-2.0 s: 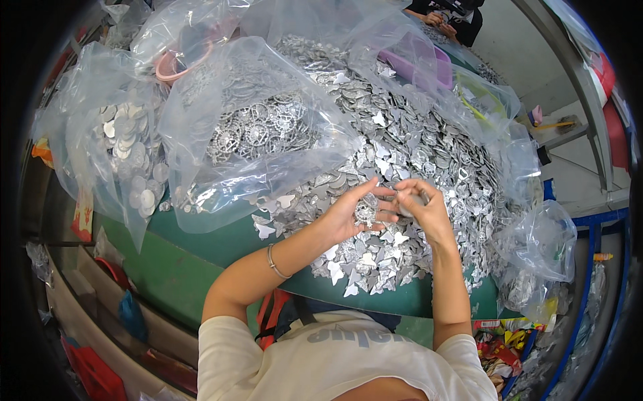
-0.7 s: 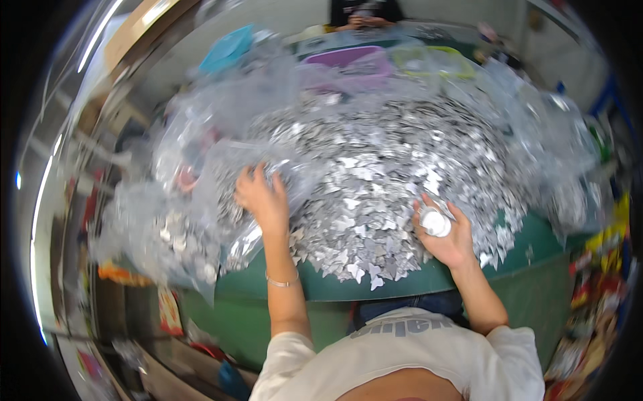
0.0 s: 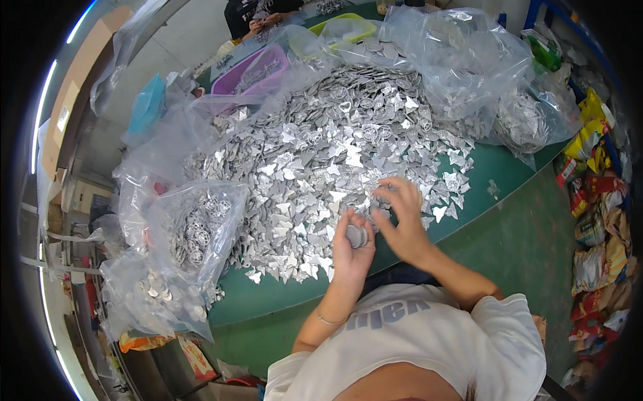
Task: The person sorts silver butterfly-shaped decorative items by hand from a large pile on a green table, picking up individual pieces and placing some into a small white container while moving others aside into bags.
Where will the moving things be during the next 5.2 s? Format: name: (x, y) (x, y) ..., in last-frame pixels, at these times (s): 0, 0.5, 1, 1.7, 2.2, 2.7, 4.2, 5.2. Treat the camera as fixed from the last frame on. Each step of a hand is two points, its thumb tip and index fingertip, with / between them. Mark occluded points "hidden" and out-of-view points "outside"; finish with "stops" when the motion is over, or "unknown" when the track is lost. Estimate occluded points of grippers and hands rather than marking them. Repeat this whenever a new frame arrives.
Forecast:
stack of round silver discs: (356, 237) (342, 262) (330, 283) (351, 292) (346, 295) (348, 292) (337, 303) (342, 297)
left hand: (344, 214)/(350, 209) (331, 242)/(335, 229) (321, 262)/(323, 257) (350, 270)/(363, 259) (340, 272)/(354, 262) (341, 271)/(354, 259) (329, 281)/(341, 272) (336, 274)/(347, 269)
right hand: (375, 214)/(377, 194) (401, 203)/(403, 171) (394, 220)/(377, 182) (339, 245)/(326, 236) (326, 245)/(316, 233) (328, 237)/(317, 229) (312, 269)/(290, 259) (298, 260)/(283, 256)

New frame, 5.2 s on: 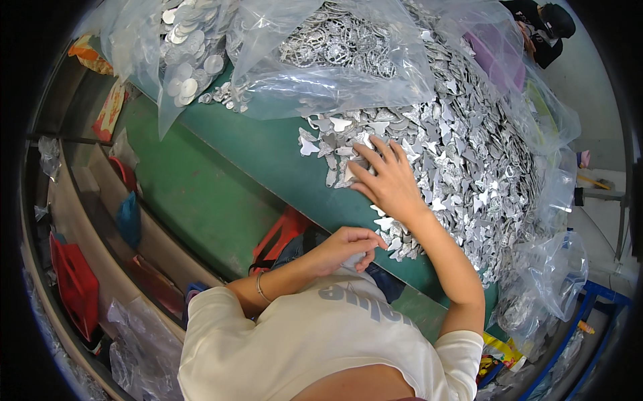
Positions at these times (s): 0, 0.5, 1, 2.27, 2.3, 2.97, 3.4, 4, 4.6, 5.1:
left hand: (376, 244)/(385, 249) (380, 243)/(388, 248) (377, 241)/(385, 246) (378, 242)/(390, 232) stops
right hand: (357, 185)/(354, 167) (461, 160)/(460, 146) (348, 186)/(339, 163) (389, 168)/(399, 135) (391, 168)/(400, 135) (374, 146)/(394, 109) (375, 142)/(393, 110) (380, 142)/(398, 116) (377, 152)/(390, 128) (386, 154)/(390, 143)

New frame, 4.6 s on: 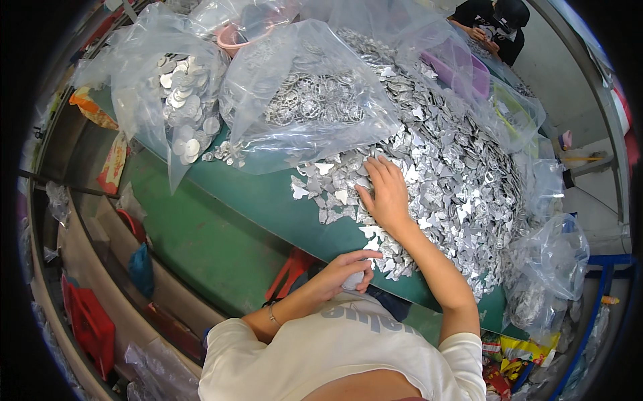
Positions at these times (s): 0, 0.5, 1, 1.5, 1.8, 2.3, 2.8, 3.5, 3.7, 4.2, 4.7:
stack of round silver discs: (353, 281) (353, 281) (353, 280) (353, 280) (353, 280) (354, 280) (354, 280) (356, 281) (354, 280) (351, 279) (340, 246)
handful of round silver medallions: hidden hidden (417, 197) (404, 196) (395, 184) (383, 168) (413, 178) (391, 168) (423, 167) (421, 210) (409, 241)
left hand: (369, 263)/(382, 258) (370, 265)/(382, 259) (369, 264)/(382, 258) (369, 263)/(382, 258) (369, 264)/(381, 258) (369, 264)/(382, 258) (370, 265)/(382, 259) (371, 266)/(384, 259) (371, 264)/(383, 257) (365, 257)/(383, 256) (337, 224)/(353, 216)
right hand: (360, 187)/(368, 164) (368, 187)/(370, 176) (423, 184)/(419, 183) (406, 175)/(399, 178) (371, 175)/(388, 176) (373, 168)/(382, 165) (413, 157)/(402, 157) (379, 167)/(387, 166) (427, 162)/(426, 158) (440, 193)/(428, 184) (412, 213)/(403, 213)

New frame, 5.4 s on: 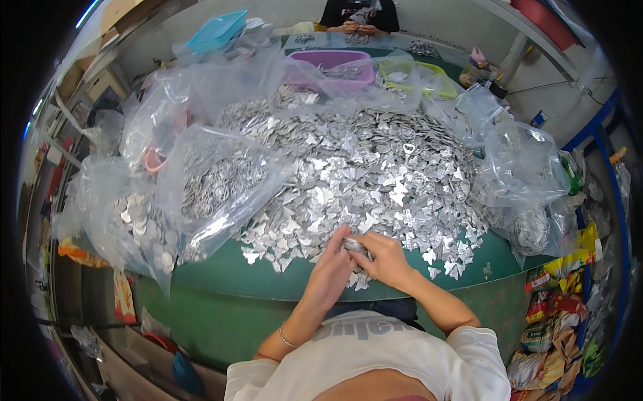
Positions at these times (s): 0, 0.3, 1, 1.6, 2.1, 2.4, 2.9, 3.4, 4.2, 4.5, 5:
stack of round silver discs: (354, 248) (345, 254) (329, 265) hidden hidden hidden hidden hidden hidden hidden hidden
handful of round silver medallions: (359, 248) (464, 122) hidden hidden hidden hidden hidden hidden hidden hidden hidden
left hand: (341, 250)/(347, 227) (345, 258)/(350, 234) (316, 243)/(337, 232) (99, 199)/(104, 199) (287, 262)/(284, 243) (364, 290)/(374, 276) (326, 260)/(332, 249) (343, 273)/(345, 264) (352, 266)/(359, 271) (351, 263)/(358, 261) (371, 281)/(373, 263)
right hand: (355, 255)/(354, 235) (464, 116)/(462, 128) (322, 271)/(317, 254) (374, 249)/(372, 237) (382, 278)/(375, 254) (403, 250)/(396, 234) (379, 242)/(382, 232) (372, 237)/(374, 229) (389, 238)/(398, 219) (374, 278)/(378, 253) (428, 247)/(436, 233)

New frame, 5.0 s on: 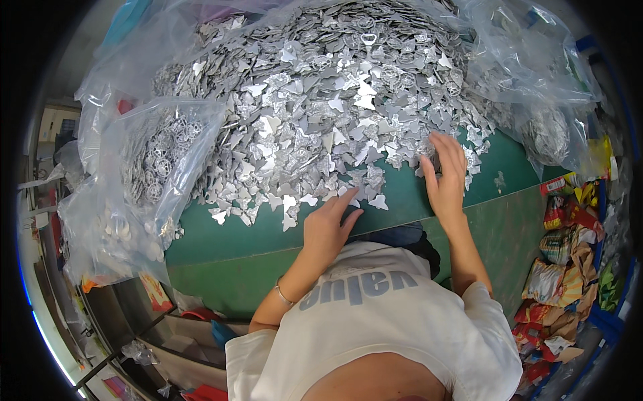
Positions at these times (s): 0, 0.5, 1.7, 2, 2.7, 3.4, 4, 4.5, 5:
small round silver discs: hidden hidden hidden hidden hidden hidden (162, 257) (142, 250) hidden
small silver metal piece: hidden hidden (415, 156) (427, 141) (256, 85) hidden hidden hidden hidden
left hand: (357, 210)/(354, 189) (350, 201)/(351, 186) (339, 201)/(336, 187) (329, 201)/(325, 190) (292, 211)/(282, 201) (293, 206)/(283, 196) (152, 269)/(144, 247) (134, 246)/(127, 235) (62, 236)/(60, 232)
right hand: (421, 158)/(429, 140) (363, 201)/(370, 173) (406, 157)/(411, 146) (428, 146)/(426, 138) (261, 82)/(260, 86) (229, 129)/(217, 123) (356, 171)/(343, 164) (342, 175)/(332, 164) (350, 199)/(348, 189)

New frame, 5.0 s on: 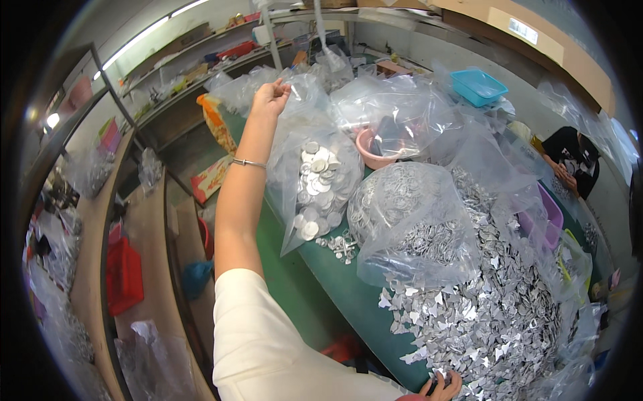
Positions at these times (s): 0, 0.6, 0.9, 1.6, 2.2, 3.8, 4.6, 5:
left hand: (280, 87)/(279, 80) (288, 67)/(294, 74) (293, 56)/(294, 49) (406, 363)/(421, 350) (432, 347)/(440, 337) (460, 340)/(463, 332) (451, 338)/(454, 328) (462, 336)/(467, 327)
right hand: (433, 379)/(440, 374) (423, 381)/(437, 372) (424, 382)/(438, 372) (442, 359)/(457, 350) (459, 356)/(463, 354) (458, 358)/(471, 358) (495, 362)/(491, 365) (469, 346)/(469, 353)

